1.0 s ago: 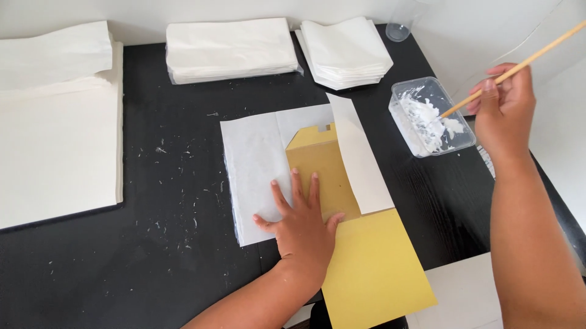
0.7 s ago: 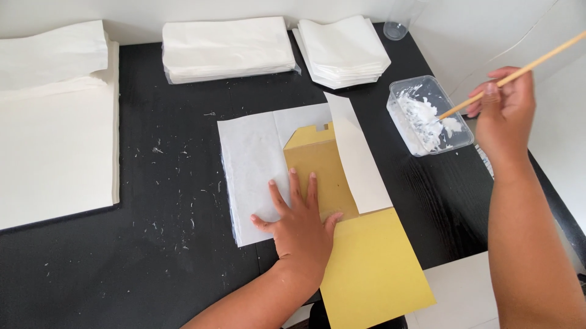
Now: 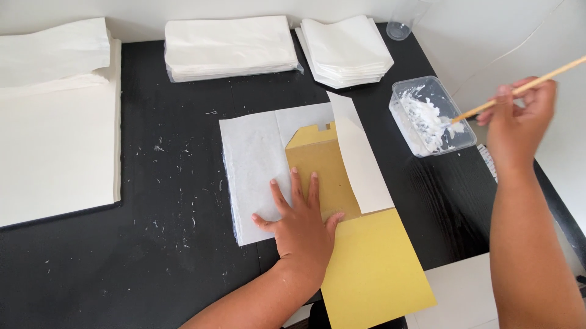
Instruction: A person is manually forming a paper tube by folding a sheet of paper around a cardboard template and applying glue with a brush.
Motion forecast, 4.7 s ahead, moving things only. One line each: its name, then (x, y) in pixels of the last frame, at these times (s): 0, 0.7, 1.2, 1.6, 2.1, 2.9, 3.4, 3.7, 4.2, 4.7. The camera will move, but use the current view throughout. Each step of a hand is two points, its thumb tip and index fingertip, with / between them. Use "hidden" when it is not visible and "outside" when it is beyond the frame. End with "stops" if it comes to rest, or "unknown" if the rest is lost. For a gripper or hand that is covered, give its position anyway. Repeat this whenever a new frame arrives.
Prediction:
long wooden glue brush: (513, 92) (510, 94) (497, 78) (346, 72) (241, 72) (255, 59) (256, 59) (255, 55) (241, 62) (236, 52)
right hand: (507, 85)/(517, 88) (499, 94)/(504, 93) (529, 58)/(519, 65) (335, 68)/(350, 60) (223, 98)/(225, 89) (230, 87)/(234, 80) (232, 84)/(237, 76) (234, 72)/(241, 66) (229, 64)/(235, 57) (224, 48)/(234, 46)

